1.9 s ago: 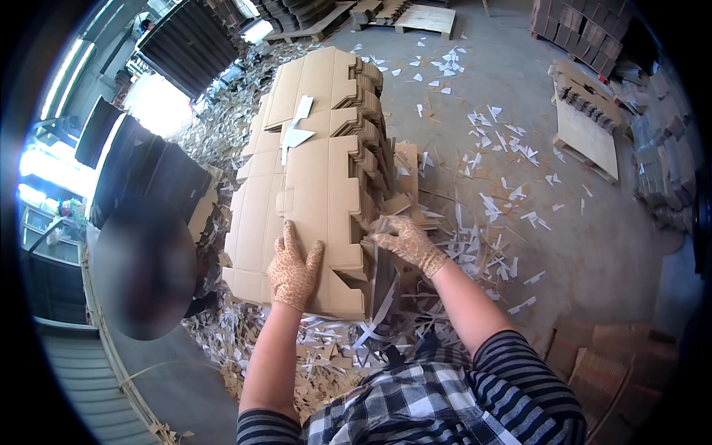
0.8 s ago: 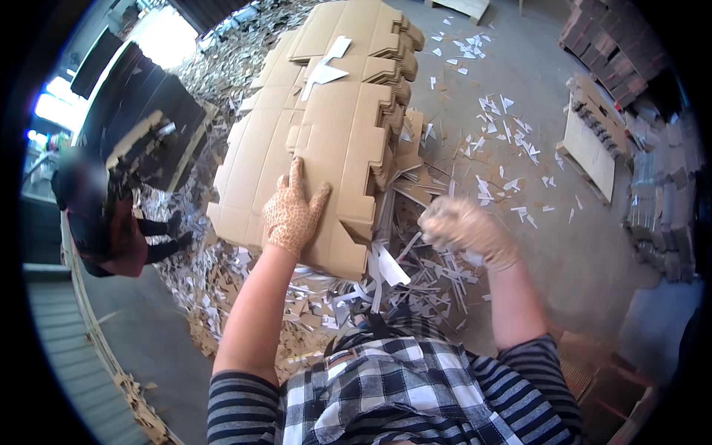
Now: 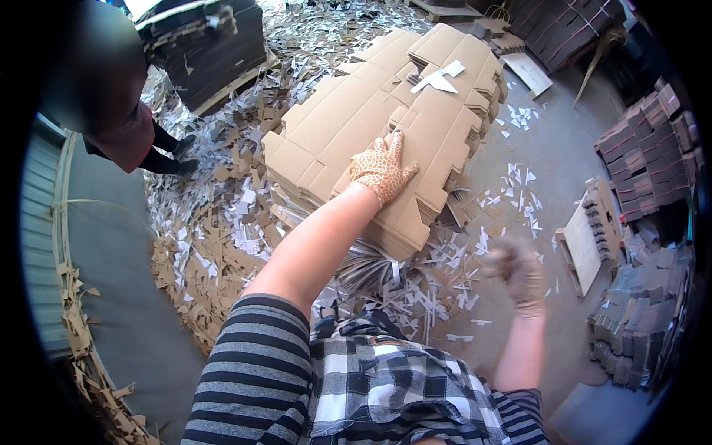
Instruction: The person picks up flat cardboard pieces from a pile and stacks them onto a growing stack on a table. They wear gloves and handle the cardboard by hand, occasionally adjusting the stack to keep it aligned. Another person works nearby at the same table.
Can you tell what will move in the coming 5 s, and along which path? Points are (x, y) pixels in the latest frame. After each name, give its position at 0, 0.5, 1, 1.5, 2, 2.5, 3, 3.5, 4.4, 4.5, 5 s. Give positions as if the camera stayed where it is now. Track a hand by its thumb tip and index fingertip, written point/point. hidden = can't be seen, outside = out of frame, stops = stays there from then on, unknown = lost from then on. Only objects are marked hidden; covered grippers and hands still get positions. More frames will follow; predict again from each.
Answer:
short white offcut strip: hidden hidden (556, 282) (398, 267) hidden hidden hidden hidden hidden hidden hidden
left hand: (416, 166)/(397, 133) (415, 168)/(397, 138) (413, 166)/(394, 137) (404, 163)/(388, 132) stops
right hand: (518, 249)/(497, 246) (350, 251)/(345, 251) (539, 287)/(530, 289) (399, 271)/(409, 265) (412, 231)/(421, 224) (413, 235)/(417, 242) (458, 222)/(454, 222) (417, 243)/(415, 241) (401, 233)/(401, 242) (401, 237)/(401, 245) (406, 242)/(407, 250)

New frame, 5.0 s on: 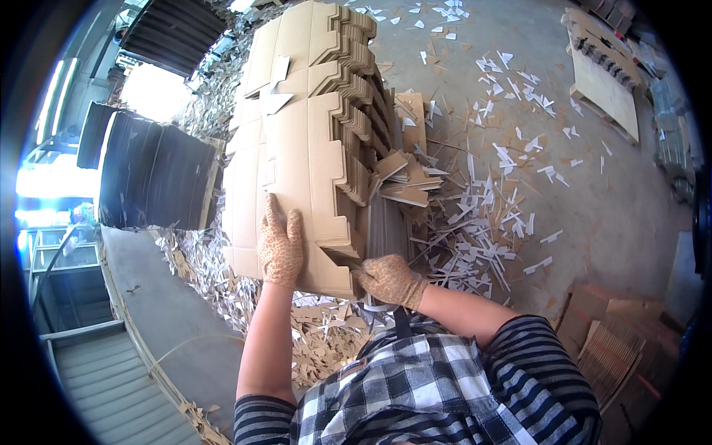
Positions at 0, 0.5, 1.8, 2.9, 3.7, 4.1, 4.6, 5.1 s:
left hand: (295, 213)/(268, 196) (297, 214)/(270, 197) (297, 210)/(270, 192) (284, 211)/(298, 214) (267, 212)/(290, 213) (279, 212)/(292, 210) (294, 190)/(258, 178) (293, 192)/(257, 181)
right hand: (355, 276)/(368, 276) (404, 243)/(397, 252) (449, 251)/(454, 249) (361, 213)/(356, 222) (318, 244)/(323, 244) (327, 242)/(331, 246) (365, 188)/(376, 180) (363, 202)/(374, 190)

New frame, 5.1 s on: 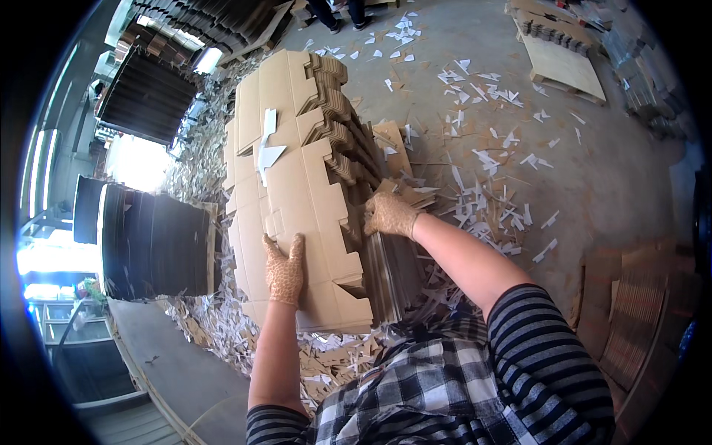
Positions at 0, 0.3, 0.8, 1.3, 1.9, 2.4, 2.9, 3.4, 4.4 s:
stack of die-cut cardboard blanks: (298, 180) (298, 180) (298, 180) (298, 180) (298, 180) (298, 180) (308, 179) stops
left hand: (300, 239)/(264, 236) (302, 239)/(265, 238) (298, 238)/(264, 236) (299, 237)/(264, 236) (297, 233)/(265, 233) (305, 229)/(270, 233) (307, 275)/(304, 273) (313, 271)/(306, 268) (317, 272)/(299, 261)
right hand: (367, 235)/(374, 222) (368, 247)/(367, 234) (372, 263)/(370, 250) (442, 268)/(448, 239) (376, 299)/(392, 294) (393, 290)/(408, 282) (402, 303)/(408, 295) (384, 316)/(407, 301) (407, 275)/(401, 275)

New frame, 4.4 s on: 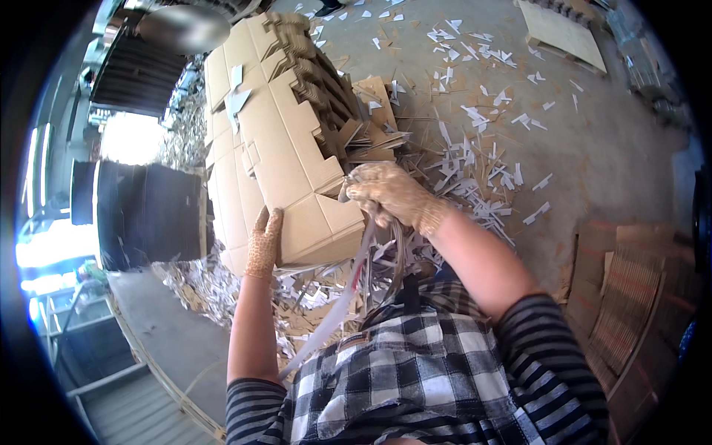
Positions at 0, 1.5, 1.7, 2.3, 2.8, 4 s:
left hand: (278, 213)/(265, 207) (297, 204)/(267, 177) (297, 202)/(265, 175) (300, 202)/(268, 175) (296, 201)/(266, 175) (258, 232)/(262, 230)
right hand: (356, 208)/(352, 208) (354, 232)/(373, 230) (349, 235)/(369, 232) (352, 234)/(361, 229) (354, 228)/(366, 227) (345, 264)/(350, 255)

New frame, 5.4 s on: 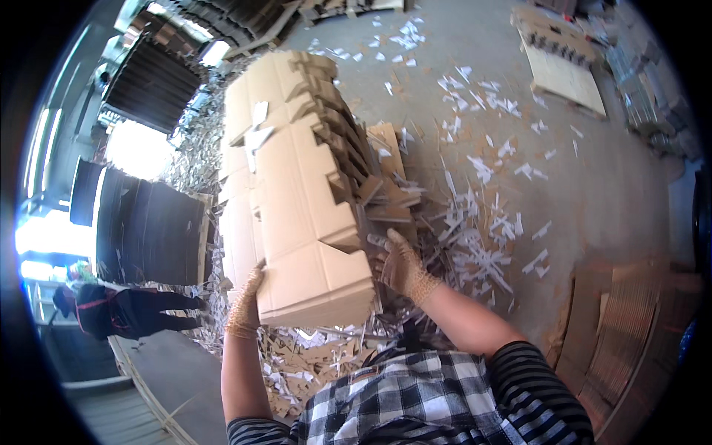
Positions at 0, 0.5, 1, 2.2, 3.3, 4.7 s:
stack of die-cut cardboard blanks: (291, 172) (293, 157) (309, 141) (325, 130) outside outside
left hand: (263, 271)/(270, 262) (277, 261)/(303, 255) (279, 178)/(307, 171) (302, 141)/(316, 139) outside outside
right hand: (385, 233)/(363, 244) (361, 187)/(357, 194) (377, 181)/(370, 192) (382, 146)/(377, 140) (586, 16)/outside outside

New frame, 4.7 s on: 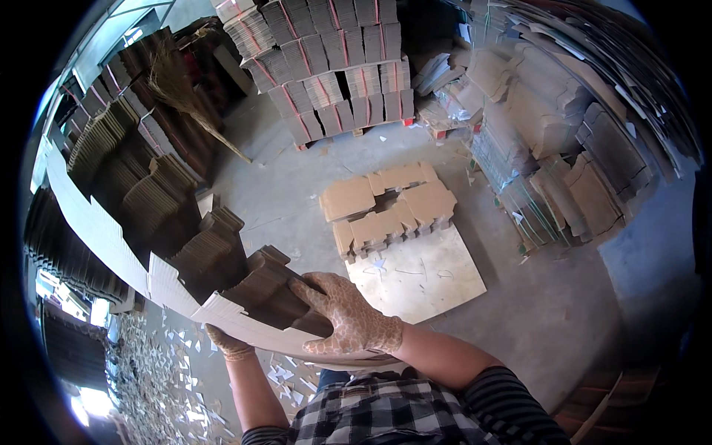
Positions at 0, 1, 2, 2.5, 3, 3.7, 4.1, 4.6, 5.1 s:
stack of die-cut cardboard blanks: (189, 261) (294, 199) (399, 178) (373, 170) (365, 142) (374, 177) (375, 181) (373, 189) (369, 186)
left hand: (203, 328)/(214, 291) (274, 228)/(293, 225) (377, 204)/(390, 206) (376, 186)/(382, 192) (371, 140)/(369, 145) (380, 174)/(381, 180) (384, 182)/(385, 187) (382, 208)/(380, 210) (369, 198)/(371, 212)
right hand: (310, 341)/(293, 277) (317, 236)/(330, 217) (428, 218)/(435, 200) (417, 167)/(412, 162) (409, 128)/(402, 130) (396, 153)/(392, 161) (397, 160)/(392, 166) (381, 161)/(377, 160) (374, 168)/(371, 170)

